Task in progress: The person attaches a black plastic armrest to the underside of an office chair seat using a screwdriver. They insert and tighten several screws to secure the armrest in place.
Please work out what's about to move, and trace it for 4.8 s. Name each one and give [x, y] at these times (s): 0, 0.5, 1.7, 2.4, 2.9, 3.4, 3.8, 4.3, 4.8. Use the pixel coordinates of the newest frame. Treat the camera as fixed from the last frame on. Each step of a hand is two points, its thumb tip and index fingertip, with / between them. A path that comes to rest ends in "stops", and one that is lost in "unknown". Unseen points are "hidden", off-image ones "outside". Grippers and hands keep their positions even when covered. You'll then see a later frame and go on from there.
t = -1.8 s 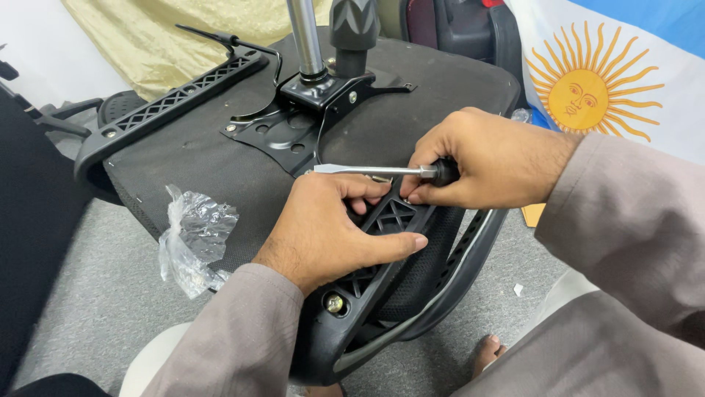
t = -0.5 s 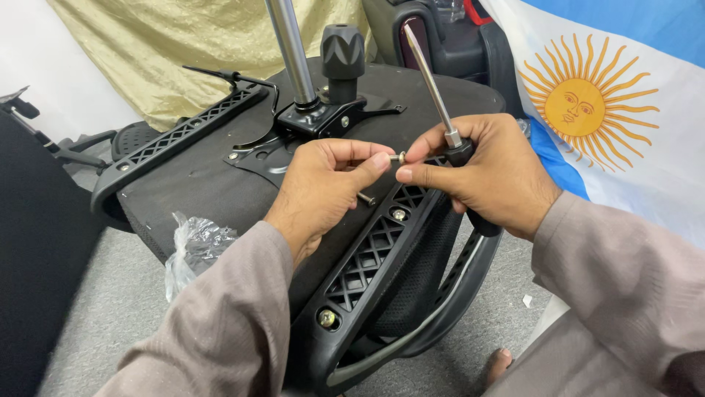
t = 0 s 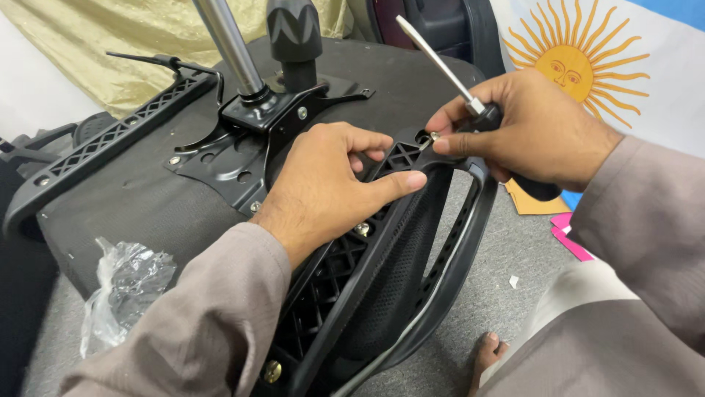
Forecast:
black-handled screwdriver: [486, 116] [485, 93] [451, 99] [442, 107] [446, 105] [449, 102] [448, 105] [441, 107] [454, 97]
silver screw: [432, 138] [432, 120] [419, 137] stops
left hand: [413, 185]/[382, 147] [429, 209]/[385, 155] [413, 202]/[381, 144] stops
right hand: [433, 147]/[437, 138] [441, 124]/[438, 118] [429, 144]/[434, 133] [416, 138]/[432, 134] [414, 138]/[431, 135] [416, 134]/[432, 135] [417, 139]/[428, 136] [419, 141]/[429, 135] [418, 134]/[429, 135]

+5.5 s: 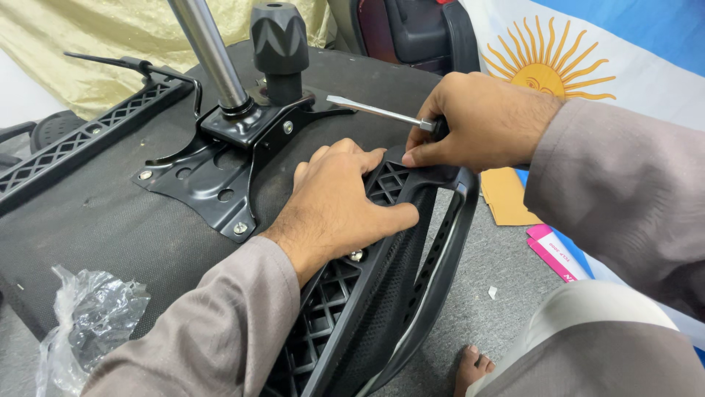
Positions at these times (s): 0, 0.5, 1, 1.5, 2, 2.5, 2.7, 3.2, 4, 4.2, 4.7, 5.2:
black-handled screwdriver: [437, 127] [440, 114] [439, 111] [444, 105] [442, 120] [446, 105] [451, 115] [376, 215] outside outside outside [205, 341]
silver screw: [407, 162] [408, 156] [410, 157] [412, 156] [409, 162] [413, 161] [413, 161] [405, 199] [369, 383] [369, 383] hidden hidden
left hand: [407, 216]/[373, 157] [409, 215]/[375, 158] [408, 215]/[374, 158] [410, 217]/[376, 158] [408, 217]/[375, 158] [415, 213]/[378, 156] [410, 176]/[367, 137] [262, 227]/[287, 198] outside outside outside outside/[231, 388]
right hand: [410, 162]/[426, 152] [403, 154]/[415, 157] [408, 152]/[424, 150] [413, 153]/[427, 142] [407, 157]/[421, 156] [418, 157]/[434, 146] [423, 153]/[431, 140] [394, 247]/[340, 192] outside outside outside/[258, 322] outside/[107, 312]

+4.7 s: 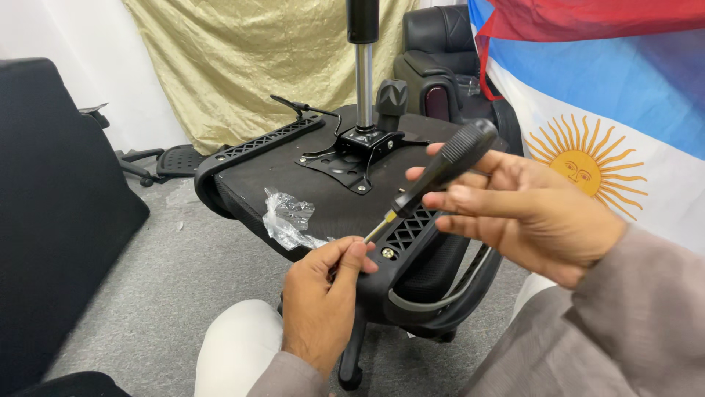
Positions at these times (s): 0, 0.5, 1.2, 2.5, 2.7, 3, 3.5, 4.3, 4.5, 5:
black-handled screwdriver: [410, 200] [404, 174] [401, 177] [388, 181] [389, 180] [389, 178] [383, 181] [384, 170] [383, 174] [386, 162]
left hand: [363, 248]/[372, 252] [376, 241]/[381, 233] [391, 238]/[393, 235] [387, 242]/[392, 239] [386, 240]/[391, 236] [392, 243]/[394, 234] [390, 245]/[392, 239] [388, 231]/[396, 229] [391, 233]/[396, 229] [396, 219]/[401, 220]
right hand: [461, 189]/[431, 162] [393, 165]/[395, 140] [386, 174]/[397, 150] [391, 172]/[373, 135] [391, 169]/[372, 132] [385, 173]/[380, 125] [382, 176]/[363, 128] [378, 183]/[365, 131] [387, 171]/[358, 128] [381, 169]/[365, 135]

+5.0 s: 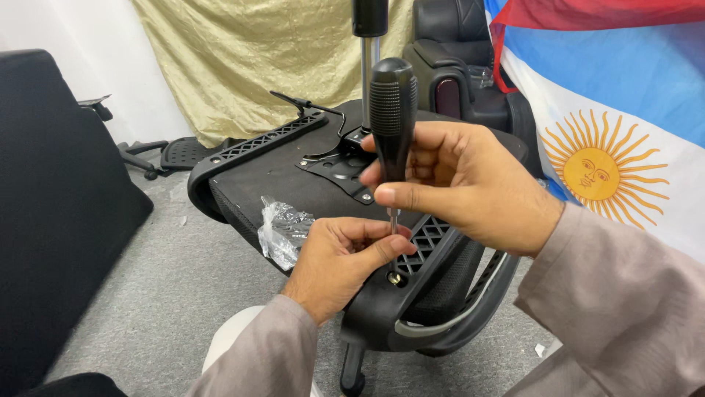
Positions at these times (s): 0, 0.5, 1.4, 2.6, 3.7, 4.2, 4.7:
black-handled screwdriver: [393, 180] [395, 189] [400, 196] [397, 197] [400, 195] stops
left hand: [403, 243]/[408, 242] [402, 242]/[405, 236] [402, 250]/[402, 241] [399, 251]/[402, 240] [399, 254]/[401, 244] stops
right hand: [388, 191]/[370, 150] [396, 196]/[377, 153] [408, 197]/[377, 137] [402, 200]/[372, 148] [405, 206]/[375, 156] [411, 197]/[380, 153] [410, 200]/[380, 155]

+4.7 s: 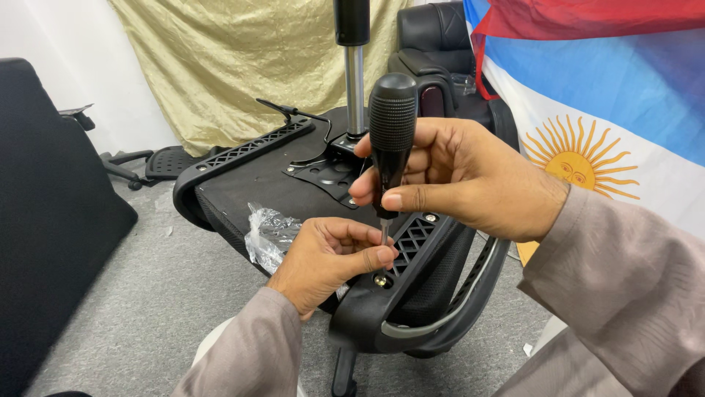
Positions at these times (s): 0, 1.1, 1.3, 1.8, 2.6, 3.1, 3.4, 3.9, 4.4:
right hand: [393, 198]/[363, 155] [379, 202]/[360, 163] [385, 204]/[360, 163] [380, 208]/[363, 169] [386, 217]/[360, 169] [386, 212]/[359, 155] [386, 214]/[352, 157] [386, 208]/[356, 158] [381, 201]/[360, 152]

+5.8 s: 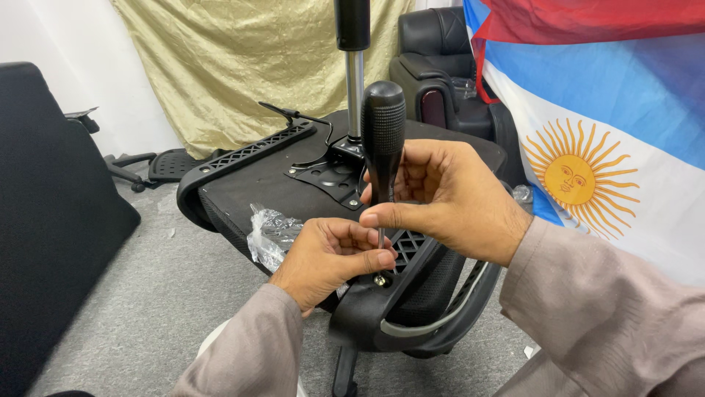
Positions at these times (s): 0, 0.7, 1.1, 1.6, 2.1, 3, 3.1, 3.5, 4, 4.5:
right hand: [368, 216]/[359, 182] [386, 212]/[371, 170] [391, 220]/[369, 173] [392, 206]/[366, 165] [375, 211]/[363, 172] [386, 203]/[365, 165] [384, 202]/[366, 165] [380, 205]/[372, 153] [386, 207]/[367, 159] [385, 211]/[351, 164]

